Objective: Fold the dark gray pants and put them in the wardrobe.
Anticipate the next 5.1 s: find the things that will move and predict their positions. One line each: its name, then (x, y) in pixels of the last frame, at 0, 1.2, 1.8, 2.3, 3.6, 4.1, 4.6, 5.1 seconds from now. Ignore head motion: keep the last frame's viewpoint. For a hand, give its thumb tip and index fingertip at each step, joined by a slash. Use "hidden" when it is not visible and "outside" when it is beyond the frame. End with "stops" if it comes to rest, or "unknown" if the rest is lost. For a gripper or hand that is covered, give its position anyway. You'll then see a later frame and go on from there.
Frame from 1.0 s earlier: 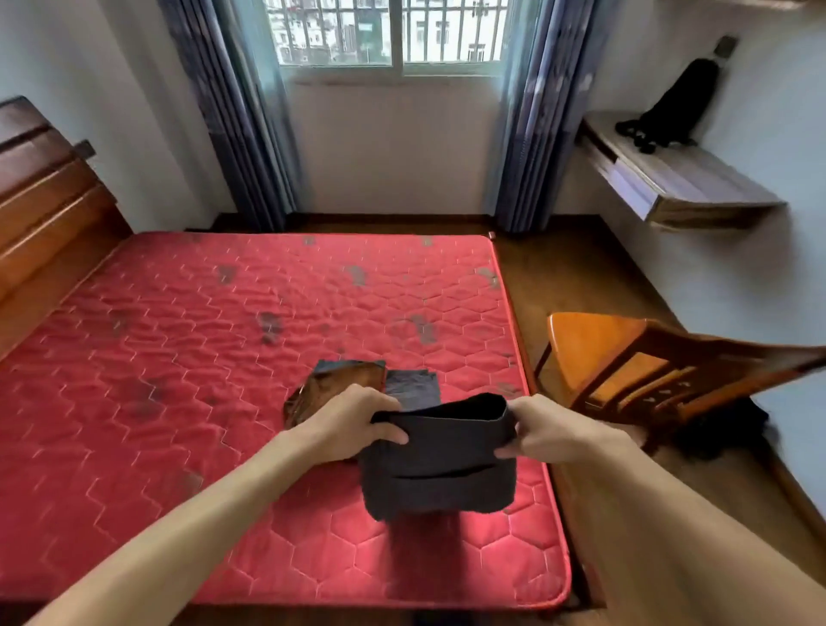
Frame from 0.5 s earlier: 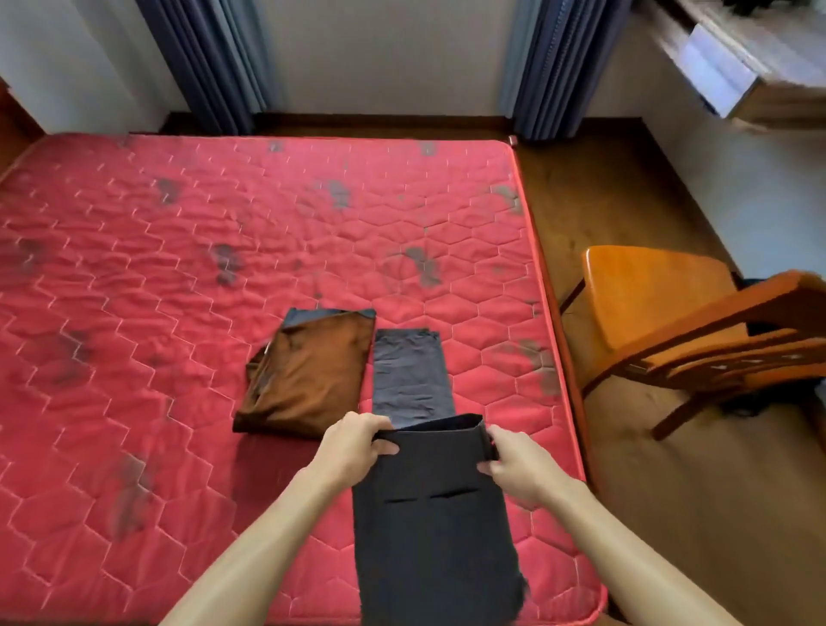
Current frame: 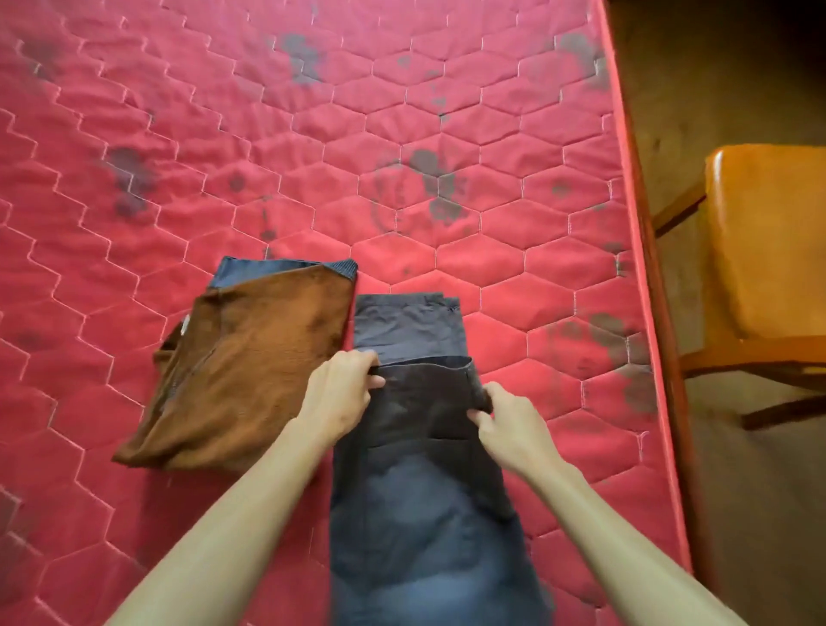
dark gray pants: (423, 478) (418, 507) (401, 507) (425, 399) (212, 380) (168, 400) hidden hidden
folded brown garment with blue trim: (248, 365) (248, 365) (248, 365) (248, 365) (248, 365) (117, 370) hidden hidden
left hand: (372, 376)/(371, 370) outside/(386, 623) (351, 532)/(341, 518) (394, 343)/(387, 321) (154, 323)/(180, 342) (161, 380)/(136, 382) unknown
right hand: (472, 412)/(477, 405) outside (470, 534)/(478, 533) (437, 342)/(459, 330) (253, 370)/(322, 362) (181, 392)/(231, 375) unknown

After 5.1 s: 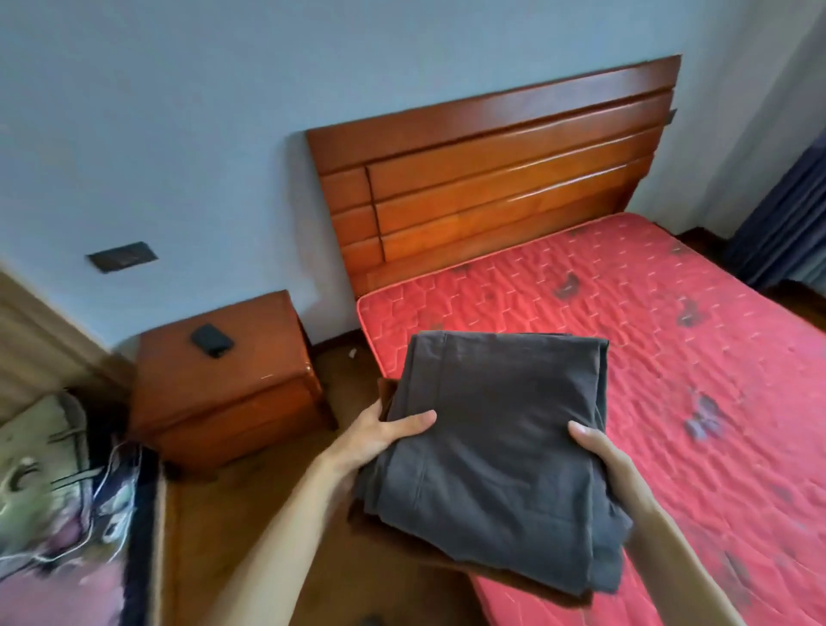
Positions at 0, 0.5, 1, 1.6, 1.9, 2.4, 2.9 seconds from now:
dark gray pants: (497, 452) (194, 320) outside outside outside outside outside
folded brown garment with blue trim: (432, 555) (176, 422) outside outside outside outside outside
left hand: (434, 420)/(427, 403) (128, 327)/(140, 324) outside outside outside outside outside
right hand: (568, 448)/(531, 425) (226, 273)/(238, 287) outside outside outside outside outside

